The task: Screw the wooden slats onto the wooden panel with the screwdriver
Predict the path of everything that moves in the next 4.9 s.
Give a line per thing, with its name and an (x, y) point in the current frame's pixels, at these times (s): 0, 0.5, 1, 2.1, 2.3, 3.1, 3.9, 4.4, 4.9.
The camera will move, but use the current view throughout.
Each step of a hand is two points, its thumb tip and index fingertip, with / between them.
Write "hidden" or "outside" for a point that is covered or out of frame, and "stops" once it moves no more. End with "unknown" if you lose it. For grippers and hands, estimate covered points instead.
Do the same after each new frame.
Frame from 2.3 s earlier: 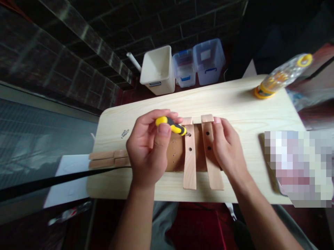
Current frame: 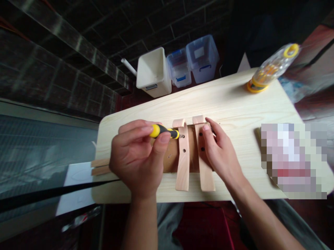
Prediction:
left hand: (169, 132)/(152, 132) (164, 133)/(153, 126) (172, 136)/(155, 129) (175, 134)/(156, 126) (176, 133)/(157, 129) (174, 131)/(160, 130) (172, 128)/(163, 129) (172, 129)/(162, 130) (168, 129)/(163, 130)

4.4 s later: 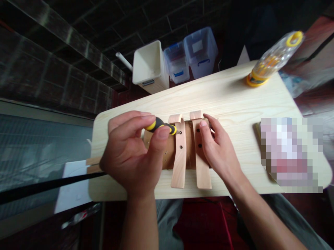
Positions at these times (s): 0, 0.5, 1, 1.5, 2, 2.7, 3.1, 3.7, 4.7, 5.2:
yellow and black screwdriver: (161, 126) (161, 126) (162, 127) (162, 126) (168, 128) (161, 127) stops
left hand: (165, 124)/(155, 125) (161, 123)/(156, 125) (164, 122)/(156, 131) (169, 127)/(152, 134) (172, 136)/(163, 132) (166, 128)/(148, 127) (161, 125)/(147, 131) (162, 129)/(148, 131) (164, 128)/(148, 123) (160, 127)/(147, 125)

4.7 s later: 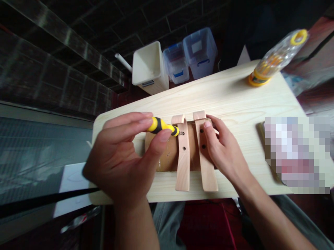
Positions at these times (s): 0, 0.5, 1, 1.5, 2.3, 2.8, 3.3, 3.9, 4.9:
yellow and black screwdriver: (163, 127) (164, 128) (165, 128) (166, 127) (164, 127) (163, 131) (154, 132) (147, 134) (158, 135)
left hand: (169, 129)/(153, 124) (165, 128)/(152, 126) (165, 127)/(153, 126) (169, 131)/(157, 120) (167, 129)/(156, 122) (174, 136)/(151, 120) (175, 139)/(168, 121) (174, 139)/(170, 129) (178, 142)/(181, 134)
right hand: (205, 122)/(201, 116) (206, 123)/(201, 117) (206, 123)/(203, 117) (205, 124)/(204, 116) (207, 124)/(208, 114) (215, 124)/(200, 102) (169, 143)/(145, 127) (159, 147)/(142, 131) (178, 146)/(144, 132)

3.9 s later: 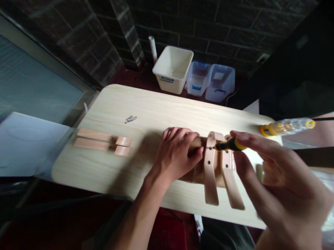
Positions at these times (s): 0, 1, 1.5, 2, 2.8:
yellow and black screwdriver: (231, 144) (230, 147) (232, 149) stops
left hand: (201, 149)/(199, 138) (207, 154)/(211, 147) (208, 154)/(214, 148) (209, 154)/(214, 148) (204, 152)/(209, 148)

